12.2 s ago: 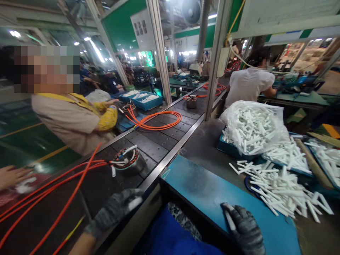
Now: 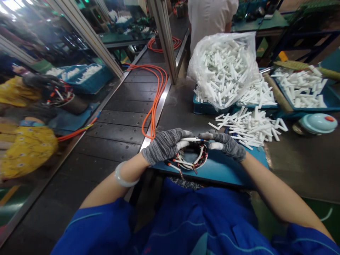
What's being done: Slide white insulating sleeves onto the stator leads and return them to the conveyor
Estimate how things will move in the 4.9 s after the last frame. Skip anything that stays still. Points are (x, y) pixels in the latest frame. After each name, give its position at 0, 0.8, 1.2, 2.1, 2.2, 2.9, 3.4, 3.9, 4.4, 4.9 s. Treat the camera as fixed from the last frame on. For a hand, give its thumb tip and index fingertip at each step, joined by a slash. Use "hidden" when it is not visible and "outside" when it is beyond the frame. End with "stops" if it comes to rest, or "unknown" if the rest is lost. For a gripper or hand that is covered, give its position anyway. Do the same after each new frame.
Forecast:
stator with orange cables: (190, 154) (189, 154) (188, 155) (189, 154) (188, 155) (193, 153) (185, 144) stops
white insulating sleeve: hidden hidden hidden hidden hidden hidden (211, 121) (209, 145) (203, 143) (199, 143)
left hand: (188, 141)/(193, 135) (182, 141)/(182, 145) (188, 141)/(185, 142) (176, 145)/(174, 144) (175, 143)/(171, 143) (184, 173)/(193, 167) (205, 165)/(194, 144) (187, 155)/(189, 150) (187, 153)/(191, 144) (188, 153)/(192, 147)
right hand: (206, 146)/(196, 136) (188, 144)/(191, 142) (188, 142)/(192, 141) (192, 146)/(186, 137) (184, 146)/(180, 140) (212, 130)/(210, 125) (213, 129)/(212, 124) (214, 145)/(210, 142) (203, 143)/(197, 140) (202, 145)/(194, 143)

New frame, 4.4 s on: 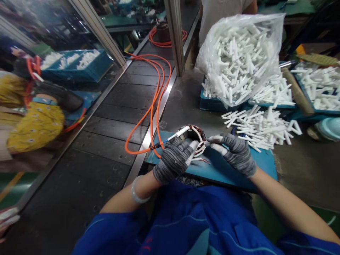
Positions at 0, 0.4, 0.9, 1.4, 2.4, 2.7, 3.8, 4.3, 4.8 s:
stator with orange cables: (191, 142) (190, 141) (190, 140) (190, 140) (191, 139) (191, 140) hidden (79, 165) (70, 171)
white insulating sleeve: (209, 144) (204, 143) (201, 141) (211, 135) (212, 134) (212, 136) hidden hidden hidden
left hand: (192, 152)/(196, 143) (193, 153)/(197, 146) (193, 154)/(197, 147) (194, 153)/(193, 143) (195, 159)/(197, 154) (194, 160)/(196, 155) unknown
right hand: (210, 144)/(204, 140) (208, 145)/(199, 142) (205, 145)/(199, 137) (229, 123)/(224, 119) (208, 158)/(203, 152) (199, 154)/(199, 163) (224, 165)/(220, 158) (227, 168)/(223, 159) (221, 169)/(214, 161)

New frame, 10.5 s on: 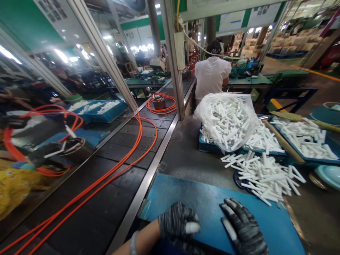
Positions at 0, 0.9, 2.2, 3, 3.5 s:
left hand: (201, 229)/(199, 231) (200, 229)/(199, 230) (200, 230)/(199, 230) (201, 231)/(200, 229) (167, 177)/(166, 163)

